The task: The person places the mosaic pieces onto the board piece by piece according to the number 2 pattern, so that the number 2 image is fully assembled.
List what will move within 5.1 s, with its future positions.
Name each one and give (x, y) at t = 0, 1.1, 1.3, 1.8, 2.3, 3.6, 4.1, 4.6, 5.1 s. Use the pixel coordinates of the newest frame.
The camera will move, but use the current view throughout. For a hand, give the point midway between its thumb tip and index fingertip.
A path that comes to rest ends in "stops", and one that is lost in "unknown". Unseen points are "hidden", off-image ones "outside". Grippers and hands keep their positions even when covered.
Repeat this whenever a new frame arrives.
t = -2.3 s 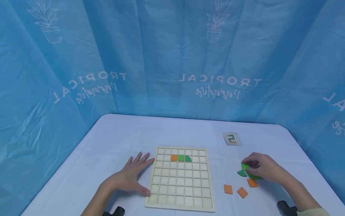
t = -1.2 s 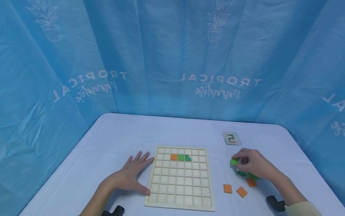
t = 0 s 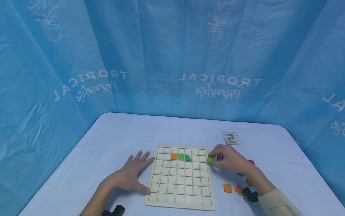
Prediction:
light green square tile: (211, 160) (193, 160) (191, 163) (188, 164) stops
right hand: (206, 159) (188, 160) (185, 163) (182, 164) (183, 164) (213, 162) (225, 165) (232, 169) (234, 172)

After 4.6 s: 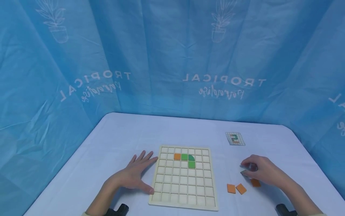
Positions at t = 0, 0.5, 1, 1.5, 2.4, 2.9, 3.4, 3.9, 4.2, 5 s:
dark green quarter-circle tile: (244, 172) (244, 173) (244, 174) (245, 171) (241, 169) (234, 166) (222, 165) (214, 163) (209, 165) (195, 170)
right hand: (236, 169) (238, 172) (237, 174) (236, 172) (233, 170) (226, 166) (216, 167) (208, 164) (202, 166) (189, 171)

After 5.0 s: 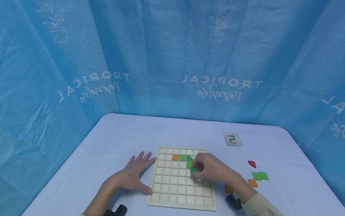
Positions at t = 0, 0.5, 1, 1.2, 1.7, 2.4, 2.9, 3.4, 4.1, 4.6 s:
right hand: (188, 172) (186, 173) (186, 172) (186, 172) (190, 171) (210, 170) (223, 169) (235, 171) (250, 174) (251, 177)

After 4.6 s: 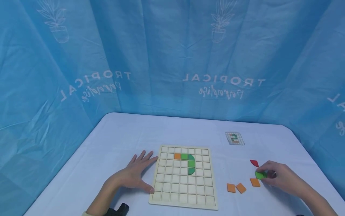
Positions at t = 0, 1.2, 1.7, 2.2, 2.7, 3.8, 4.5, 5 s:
light green square tile: (260, 175) (240, 168) (230, 166) (220, 167) (207, 168) (186, 170) stops
right hand: (253, 176) (234, 168) (225, 166) (215, 167) (202, 167) (181, 170) stops

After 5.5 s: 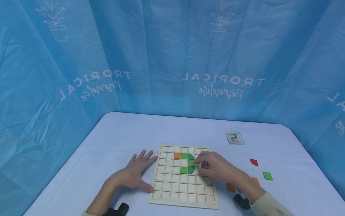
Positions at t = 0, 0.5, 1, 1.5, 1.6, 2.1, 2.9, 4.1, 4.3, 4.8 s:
red quarter-circle tile: (254, 162) (254, 162) (254, 162) (254, 162) (254, 162) (254, 162) (254, 163) (251, 164) (251, 163) (245, 162)
right hand: (191, 167) (206, 161) (228, 155) (238, 155) (240, 154) (244, 155) (247, 161) (245, 164) (245, 164) (238, 161)

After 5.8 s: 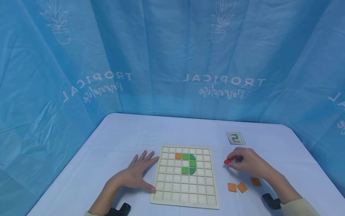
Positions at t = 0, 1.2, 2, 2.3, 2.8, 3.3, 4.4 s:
red quarter-circle tile: (227, 161) (201, 160) (186, 163) (182, 164) (178, 169) stops
right hand: (222, 162) (197, 161) (181, 164) (178, 166) (174, 170) (174, 170) (176, 168)

